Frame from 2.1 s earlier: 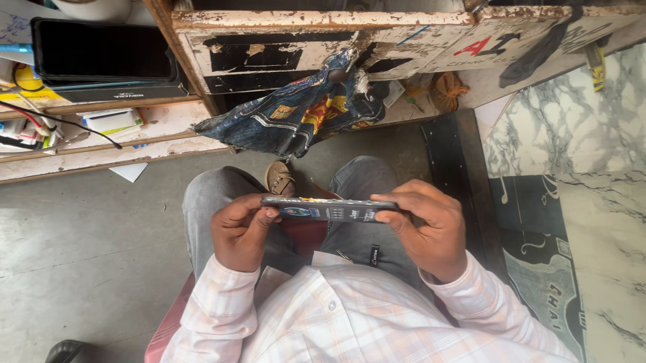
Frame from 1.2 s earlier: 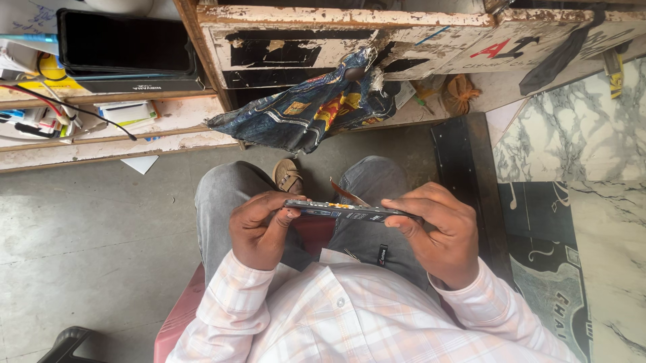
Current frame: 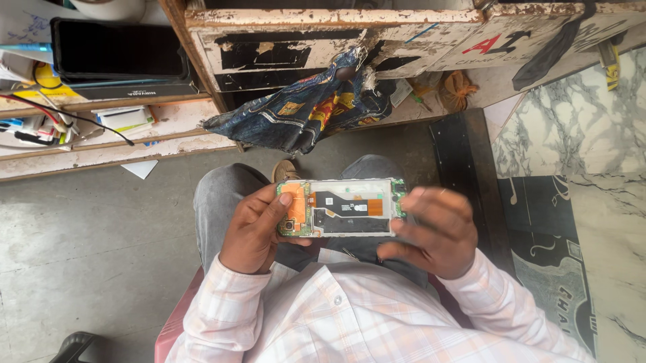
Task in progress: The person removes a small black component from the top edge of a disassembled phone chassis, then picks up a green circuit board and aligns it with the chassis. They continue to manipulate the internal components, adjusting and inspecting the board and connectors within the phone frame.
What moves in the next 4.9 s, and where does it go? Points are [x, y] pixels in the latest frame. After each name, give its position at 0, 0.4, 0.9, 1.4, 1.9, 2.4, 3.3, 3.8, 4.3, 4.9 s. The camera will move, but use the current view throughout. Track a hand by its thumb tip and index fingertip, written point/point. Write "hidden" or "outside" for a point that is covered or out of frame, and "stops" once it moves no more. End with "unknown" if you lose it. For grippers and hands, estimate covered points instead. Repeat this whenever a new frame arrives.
left hand: [285, 195]/[307, 190] [291, 200]/[308, 192] [290, 197]/[308, 191] [294, 199]/[312, 195] [298, 204]/[314, 198] [299, 205]/[314, 197] [302, 209]/[316, 196] [297, 205]/[313, 196] [299, 207]/[316, 197] [301, 208]/[316, 198]
right hand: [380, 251]/[392, 216] [393, 198]/[385, 169] [384, 198]/[380, 171] [399, 193]/[387, 173] [401, 195]/[389, 179] [404, 196]/[393, 178] stops

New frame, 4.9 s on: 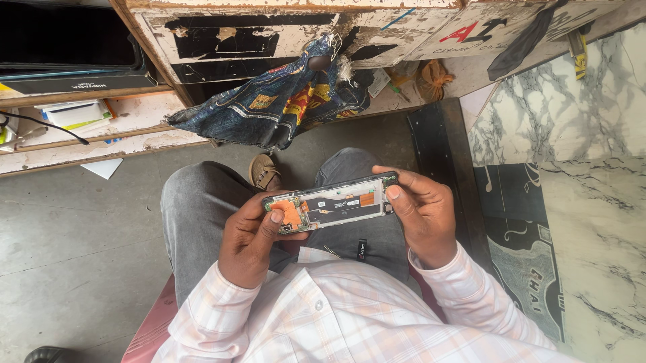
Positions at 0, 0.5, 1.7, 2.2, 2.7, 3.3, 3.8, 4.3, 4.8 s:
left hand: [278, 210]/[294, 198] [282, 215]/[298, 202] [278, 212]/[294, 199] [278, 212]/[295, 200] [279, 213]/[296, 201] [288, 221]/[303, 203] [282, 216]/[296, 200] [283, 217]/[300, 201] [287, 221]/[301, 204]
right hand: [389, 190]/[378, 172] [392, 187]/[382, 172] [398, 195]/[389, 181] [397, 196]/[391, 184] [397, 195]/[391, 183] [399, 190]/[398, 178] stops

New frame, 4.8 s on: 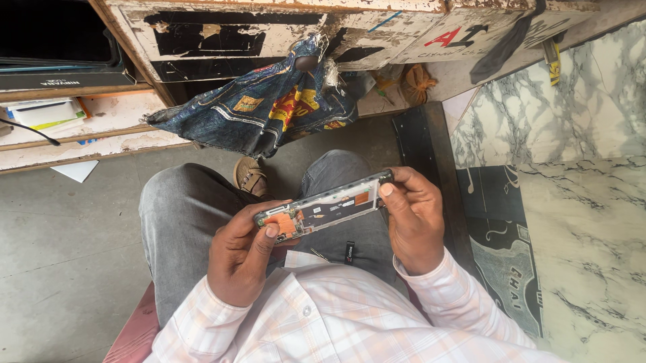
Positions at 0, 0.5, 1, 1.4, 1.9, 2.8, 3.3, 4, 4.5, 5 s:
disassembled phone chassis: [324, 208] [321, 198] [346, 195] [353, 205] [348, 203] [352, 205] [351, 205] [352, 203] [356, 204] [359, 208]
left hand: [272, 225]/[286, 206] [261, 210]/[281, 198] [337, 191]/[344, 169] [352, 188]/[353, 174] [349, 190]/[349, 179] [356, 195]/[355, 181] [354, 195]/[353, 181] [354, 197]/[356, 180] [354, 202]/[358, 182] [357, 210]/[363, 187]
right hand: [384, 189]/[379, 179] [365, 191]/[363, 167] [370, 189]/[393, 157] [379, 179]/[387, 170] [375, 180]/[381, 169] [381, 182]/[389, 173] [380, 182]/[386, 173] [383, 183]/[388, 174] [386, 187]/[399, 157] [390, 194]/[391, 180]

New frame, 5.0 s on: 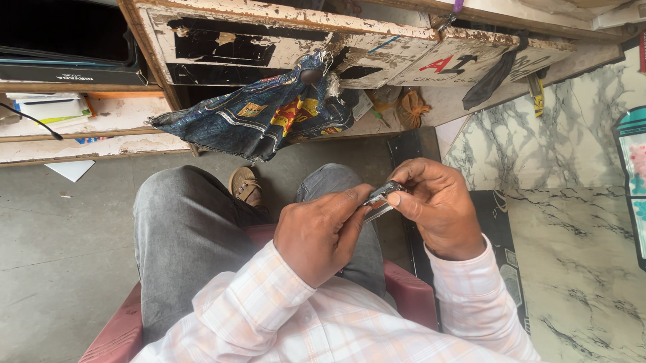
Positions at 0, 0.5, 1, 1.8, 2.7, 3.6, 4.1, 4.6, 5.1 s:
left hand: [364, 211]/[371, 189] [359, 202]/[364, 184] [361, 205]/[366, 188] [360, 207]/[364, 188] [358, 204]/[362, 187] stops
right hand: [394, 198]/[395, 186] [391, 193]/[386, 173] [387, 191]/[390, 177] [386, 193]/[394, 181] [383, 190]/[390, 182] [382, 189]/[380, 175] [389, 186]/[384, 176] stops

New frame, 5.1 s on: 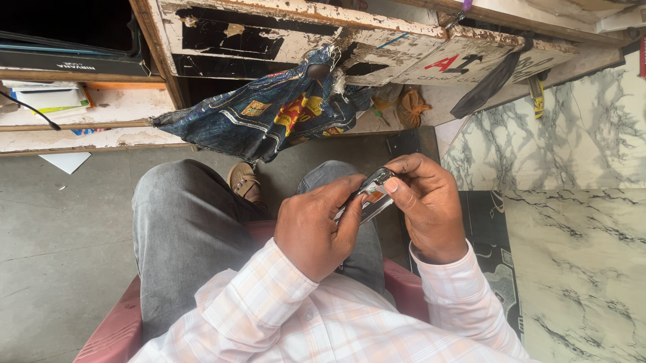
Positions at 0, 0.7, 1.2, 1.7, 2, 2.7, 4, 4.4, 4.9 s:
right hand: [390, 185]/[386, 177] [388, 180]/[385, 157] [383, 184]/[396, 177] [386, 185]/[396, 178] [385, 186]/[395, 176] [389, 182]/[396, 174] stops

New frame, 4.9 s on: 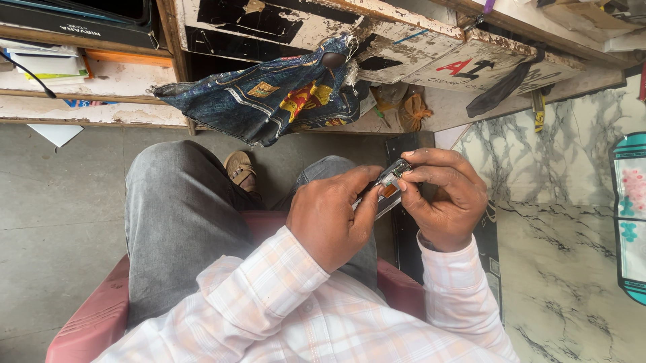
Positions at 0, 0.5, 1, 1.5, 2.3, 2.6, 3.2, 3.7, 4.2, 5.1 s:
right hand: [399, 179]/[409, 172] [401, 178]/[407, 173] [394, 177]/[397, 169] [396, 182]/[403, 172] [405, 178]/[424, 168] [404, 180]/[422, 170] [405, 179]/[421, 171] [402, 178]/[419, 171] [402, 176]/[423, 165] [394, 172]/[409, 153]

